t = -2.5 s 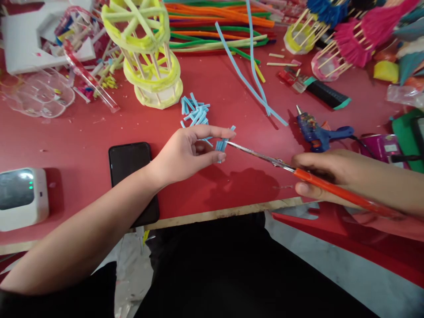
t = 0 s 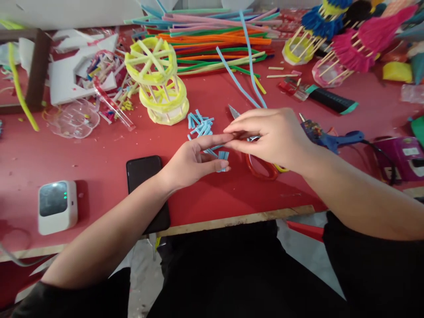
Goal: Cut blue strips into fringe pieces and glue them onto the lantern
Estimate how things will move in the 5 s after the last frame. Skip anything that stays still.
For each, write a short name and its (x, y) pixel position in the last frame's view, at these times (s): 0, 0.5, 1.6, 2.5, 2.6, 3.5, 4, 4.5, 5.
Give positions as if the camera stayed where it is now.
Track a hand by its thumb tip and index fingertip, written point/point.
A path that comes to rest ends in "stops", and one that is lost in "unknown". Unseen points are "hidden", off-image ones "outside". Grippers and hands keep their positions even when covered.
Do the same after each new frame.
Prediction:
pair of long light blue pipe cleaners: (245, 78) (245, 78) (245, 78) (266, 46) (293, 7) outside (343, 10) outside outside
bunch of short blue pipe cleaner pieces: (223, 157) (212, 144) (211, 147) hidden hidden hidden hidden hidden hidden
left hand: (231, 167)/(236, 141) (225, 151)/(213, 125) (218, 152)/(202, 111) (204, 122)/(211, 107) (205, 126)/(210, 105) (222, 132)/(222, 135) (220, 131)/(228, 131) (224, 129)/(227, 133) (223, 129)/(225, 131)
right hand: (225, 142)/(221, 140) outside (236, 127)/(237, 119) (271, 105)/(265, 92) (270, 99)/(264, 89) (232, 125)/(233, 129) (222, 135)/(226, 142) (221, 141)/(222, 142) (225, 137)/(223, 146)

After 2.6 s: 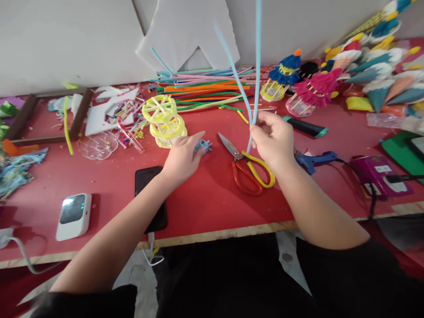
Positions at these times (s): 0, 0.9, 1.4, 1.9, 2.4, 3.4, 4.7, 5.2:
pair of long light blue pipe cleaners: (248, 79) (253, 84) (262, 91) (244, 79) (247, 77) (239, 81) (240, 81) (240, 91)
left hand: (200, 149)/(204, 134) (212, 155)/(212, 157) (211, 154)/(216, 154) (213, 152)/(216, 155) (212, 152)/(214, 154) (212, 157)/(215, 155) (161, 182)/(150, 161) (163, 181)/(160, 161)
right hand: (249, 129)/(243, 123) (215, 150)/(219, 152) (210, 157)/(216, 162) (213, 161)/(213, 162) (215, 158)/(215, 165) (213, 161)/(213, 167) (212, 160)/(219, 167) (210, 162)/(218, 168)

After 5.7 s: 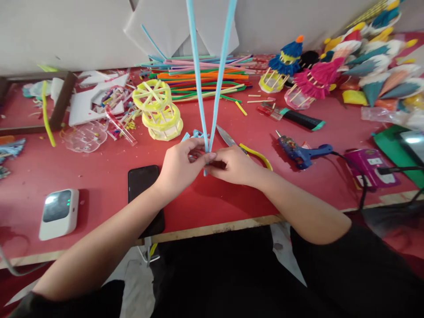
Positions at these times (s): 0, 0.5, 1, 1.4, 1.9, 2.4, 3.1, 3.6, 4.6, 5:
pair of long light blue pipe cleaners: (211, 79) (230, 81) (273, 83) (232, 78) (244, 80) (192, 80) (236, 79) (232, 82) (231, 84) (213, 90)
short blue pipe cleaner piece: hidden hidden hidden hidden hidden hidden hidden (199, 147) (212, 150) (212, 154)
left hand: (213, 153)/(209, 153) (217, 148)/(213, 151) (208, 151)/(209, 144) (206, 150)/(205, 147) (210, 148)/(207, 150) (216, 149)/(206, 150) (187, 158)/(186, 157) (201, 150)/(202, 145) (213, 157)/(212, 150) (211, 159)/(203, 146)
right hand: (206, 168)/(212, 174) (204, 158)/(205, 163) (209, 155)/(209, 162) (208, 154)/(206, 161) (206, 154)/(207, 161) (197, 162)/(206, 159) (212, 137)/(224, 140) (203, 151)/(215, 151) (203, 155)/(215, 153) (203, 160)/(214, 155)

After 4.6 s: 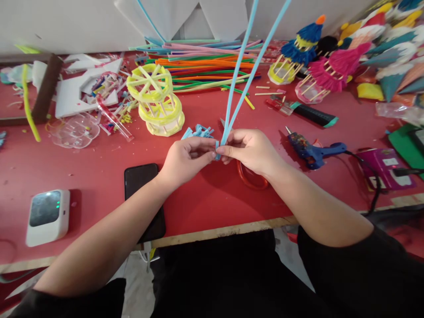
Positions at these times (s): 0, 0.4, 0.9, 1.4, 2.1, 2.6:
pair of long light blue pipe cleaners: (245, 69) (222, 77) (229, 79) (241, 81) (212, 101) (210, 91)
short blue pipe cleaner piece: (217, 148) (218, 153) (220, 156) (219, 159) (217, 150) (214, 153)
left hand: (219, 156)/(217, 148) (217, 158)/(207, 144) (225, 162)/(220, 142) (229, 166)/(215, 142) (229, 159)/(210, 138) (225, 152)/(197, 144)
right hand: (209, 155)/(221, 151) (209, 160)/(219, 154) (211, 156)/(222, 155) (212, 161)/(221, 153) (208, 166)/(205, 148) (212, 163)/(207, 140)

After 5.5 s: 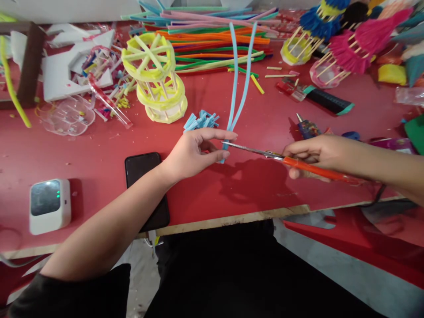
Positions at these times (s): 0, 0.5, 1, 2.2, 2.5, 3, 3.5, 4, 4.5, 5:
scissors with red and yellow handles: hidden (286, 163) (272, 150) (257, 172) stops
pair of long light blue pipe cleaners: (241, 87) (245, 87) (203, 60) (279, 76) (279, 76) (259, 74) (283, 73) (235, 70) (258, 70) (275, 77)
short blue pipe cleaner piece: (223, 154) (224, 156) (220, 142) (219, 143) (219, 144) (218, 145) (219, 146) (221, 148) stops
left hand: (228, 157)/(236, 141) (227, 160)/(237, 143) (223, 146)/(228, 122) (214, 148)/(220, 121) (212, 148)/(219, 135) (207, 149)/(218, 140) (212, 150)/(219, 140) (214, 150)/(215, 143) (221, 149)/(218, 145) (245, 173)/(224, 146)

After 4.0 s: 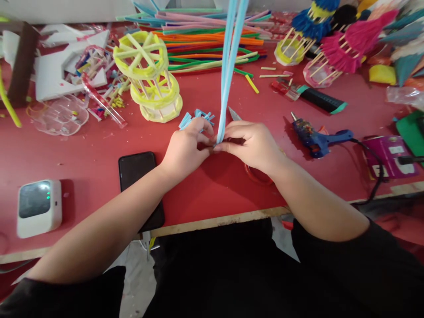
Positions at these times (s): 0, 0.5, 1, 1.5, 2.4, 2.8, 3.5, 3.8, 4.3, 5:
scissors with red and yellow handles: (252, 171) (252, 171) (252, 171) (252, 171) (252, 171) (252, 171) (252, 171) (252, 171) (252, 144) (289, 153)
pair of long light blue pipe cleaners: (227, 69) (249, 68) (265, 73) (199, 80) (186, 75) (126, 77) (194, 61) (198, 63) (183, 59) (217, 66)
short blue pipe cleaner piece: (216, 147) (219, 149) (218, 148) (218, 147) (219, 149) (221, 140) (214, 139) (212, 138) (208, 138) (213, 146)
left hand: (210, 150)/(210, 142) (216, 148)/(212, 144) (239, 171)/(218, 145) (221, 139)/(215, 125) (229, 149)/(213, 139) (230, 139)/(213, 135) (233, 135)/(210, 117) (231, 135)/(215, 129) (216, 132)/(212, 124) (220, 144)/(222, 132)
right hand: (209, 147)/(212, 147) (211, 141)/(216, 146) (219, 163)/(219, 158) (218, 152)/(219, 155) (218, 152)/(219, 155) (218, 146)/(224, 147) (215, 145)/(228, 149) (214, 148)/(224, 150) (258, 156)/(264, 150) (278, 174)/(300, 158)

